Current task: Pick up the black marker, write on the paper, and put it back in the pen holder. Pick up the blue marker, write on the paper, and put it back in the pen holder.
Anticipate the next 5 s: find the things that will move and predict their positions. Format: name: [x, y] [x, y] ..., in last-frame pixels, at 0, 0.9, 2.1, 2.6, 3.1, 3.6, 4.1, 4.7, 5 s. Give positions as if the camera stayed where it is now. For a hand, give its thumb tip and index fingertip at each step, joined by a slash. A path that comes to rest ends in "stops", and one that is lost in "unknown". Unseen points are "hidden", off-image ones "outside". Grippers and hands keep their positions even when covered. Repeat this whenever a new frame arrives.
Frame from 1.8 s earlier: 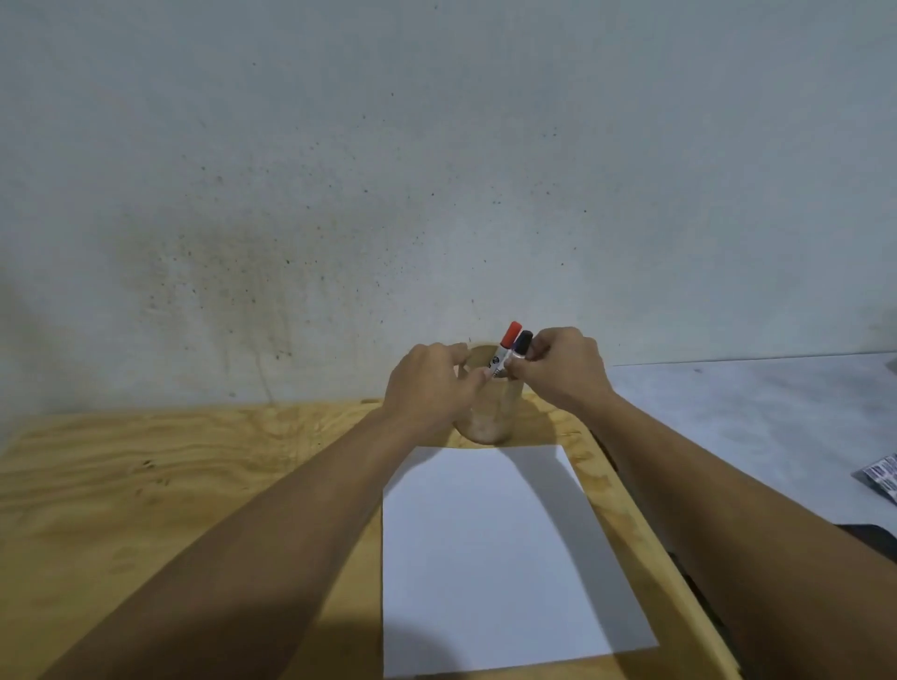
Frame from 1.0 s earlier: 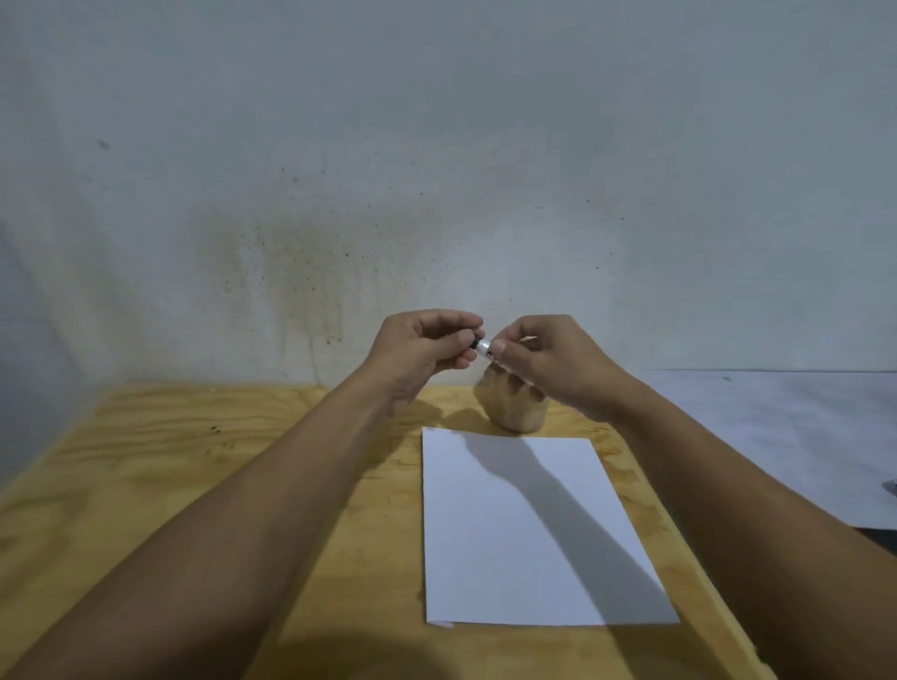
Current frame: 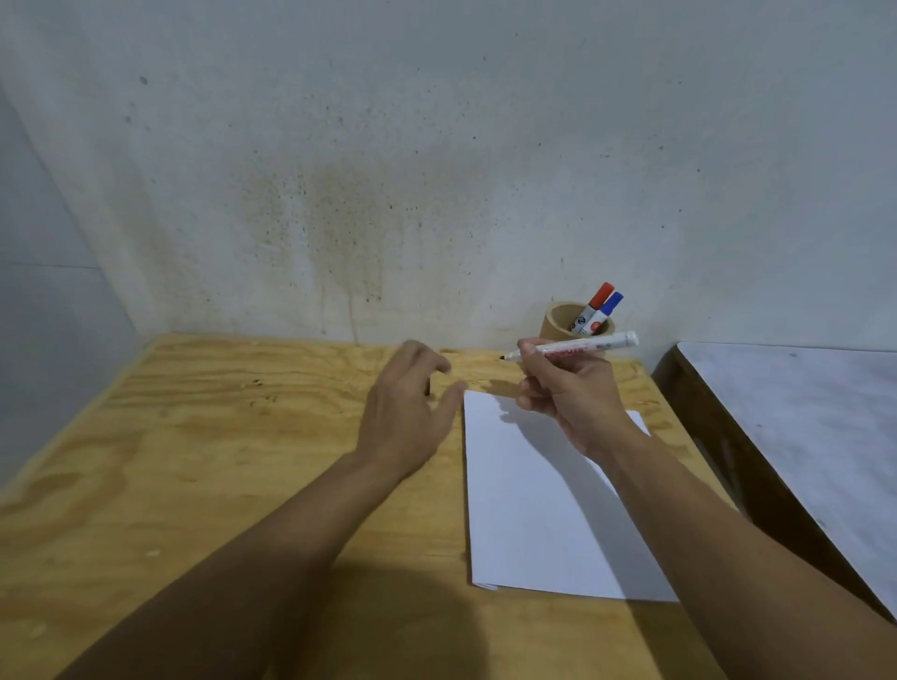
black marker: [572, 346] [514, 371] [531, 361] [543, 346] [567, 344] [660, 244] [615, 316] [603, 319] [603, 319]
blue marker: [596, 321] [596, 321] [596, 321] [596, 321] [596, 321] [596, 321] [596, 321] [616, 282] [658, 258]
black marker cap: hidden [423, 385] [422, 379] [460, 358] [497, 353] [566, 323] [627, 296] [616, 305] [616, 305]
blue marker cap: [611, 303] [611, 303] [611, 303] [611, 303] [611, 303] [611, 303] [627, 273] [650, 232] [619, 204]
left hand: [464, 384]/[449, 369] [494, 462]/[461, 409] [429, 386]/[429, 371] [448, 363]/[456, 358] [487, 358]/[491, 356] [560, 335]/[551, 304] [552, 351]/[561, 326] [549, 356]/[559, 323] [559, 322]/[554, 284]
right hand: [522, 347]/[520, 349] [476, 390]/[480, 386] [486, 373]/[494, 365] [505, 349]/[508, 348] [530, 340]/[527, 350] [649, 270]/[646, 278] [608, 306]/[621, 291] [632, 228]/[637, 240] [626, 219]/[617, 201]

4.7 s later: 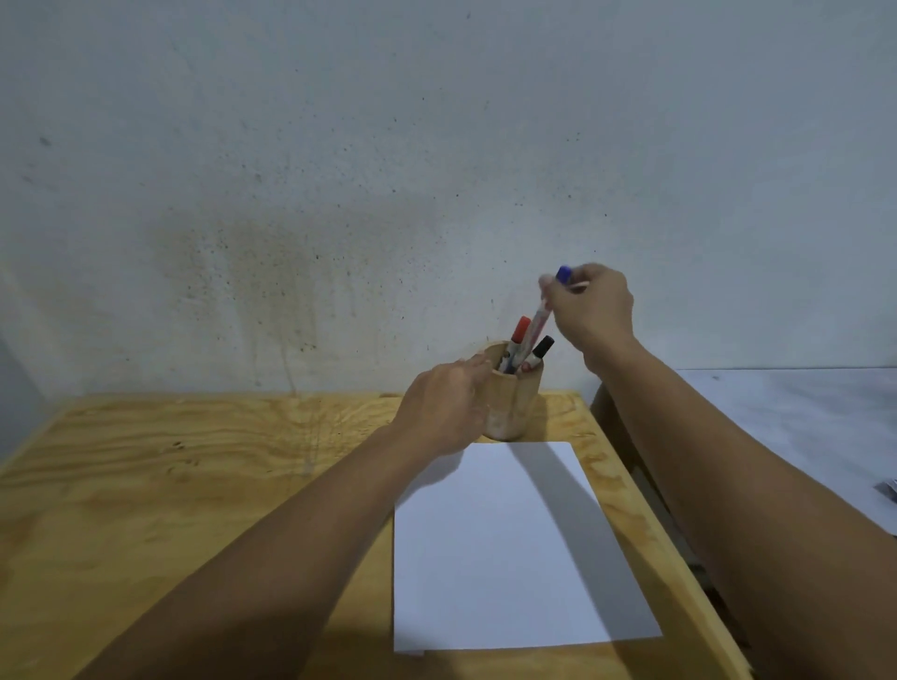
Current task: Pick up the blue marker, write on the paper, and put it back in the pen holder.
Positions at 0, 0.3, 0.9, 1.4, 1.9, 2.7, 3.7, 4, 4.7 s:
blue marker: [538, 322] [567, 302] [450, 391] [482, 432] [471, 383] [453, 414] [453, 414] [462, 405] [474, 369]
blue marker cap: [563, 275] [527, 253] [409, 376] [340, 428] [341, 434] [341, 434] [341, 434] [341, 434] [394, 398]
left hand: [480, 398]/[489, 364] [483, 366]/[478, 328] [405, 380]/[412, 380] [343, 436]/[344, 436] [410, 486]/[397, 464] [408, 482]/[397, 456] [407, 483]/[398, 455] [358, 438]/[344, 401] [386, 408]/[393, 397]
right hand: [547, 272]/[554, 282] [533, 266]/[527, 249] [450, 392]/[469, 369] [465, 421]/[439, 386] [422, 403]/[423, 405] [415, 434]/[420, 432] [415, 436]/[420, 434] [422, 418]/[432, 413] [446, 370]/[452, 370]

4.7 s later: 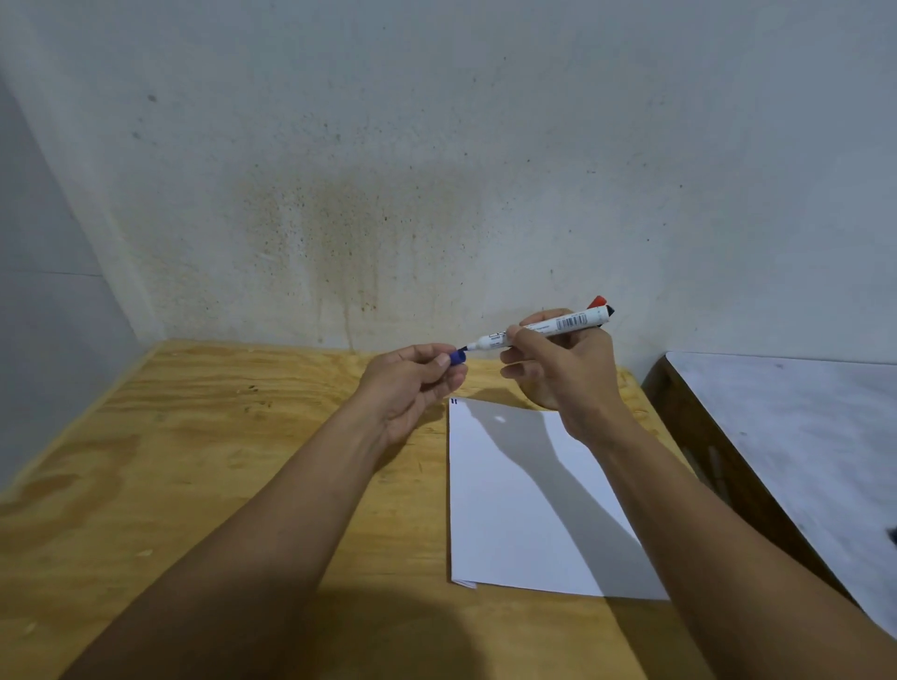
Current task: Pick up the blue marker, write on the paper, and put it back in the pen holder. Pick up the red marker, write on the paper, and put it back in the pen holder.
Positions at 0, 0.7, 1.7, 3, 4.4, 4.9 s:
blue marker: [540, 331] [626, 310] [565, 320] [584, 329] stops
red marker: [596, 304] [596, 304] [596, 304] [614, 366] [524, 334] [511, 381]
blue marker cap: [457, 356] [551, 330] [576, 293] [599, 313] stops
red marker cap: [598, 301] [598, 301] hidden [545, 331] [398, 391] [398, 391]
left hand: [447, 366]/[455, 355] [537, 334]/[523, 329] [525, 372]/[548, 343] [532, 327]/[538, 312] [465, 433]/[455, 406] [468, 443]/[453, 406]
right hand: [511, 331]/[516, 332] [561, 319]/[550, 329] [559, 297]/[583, 278] [578, 348]/[576, 331] [491, 353]/[485, 362] [473, 394]/[483, 391]

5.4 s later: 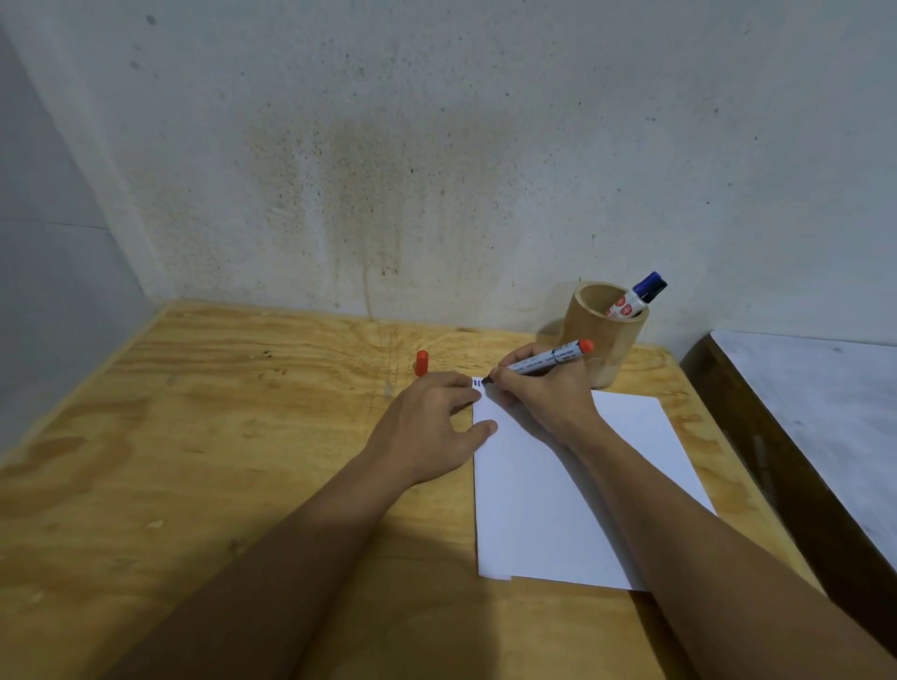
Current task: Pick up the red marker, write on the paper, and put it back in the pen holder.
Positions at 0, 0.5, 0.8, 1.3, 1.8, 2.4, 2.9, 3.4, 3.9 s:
red marker: [541, 362] [541, 362] [540, 364] [567, 335] [583, 309] [617, 302] [730, 242] [626, 281] [611, 294]
red marker cap: [421, 362] [421, 362] [421, 362] [425, 361] [478, 327] [541, 321] [686, 302] hidden hidden
left hand: [496, 419]/[481, 384] [496, 419]/[482, 380] [497, 418]/[481, 378] [448, 364]/[436, 333] [469, 338]/[477, 324] [530, 331]/[535, 324] [591, 334]/[565, 304] [573, 353]/[589, 290] [563, 357]/[588, 288]
right hand: [494, 370]/[503, 373] [494, 375]/[502, 376] [495, 374]/[502, 377] [520, 339]/[529, 334] [551, 303]/[567, 312] [586, 300]/[583, 315] [699, 258]/[679, 280] [667, 243]/[647, 239] [623, 260]/[631, 253]

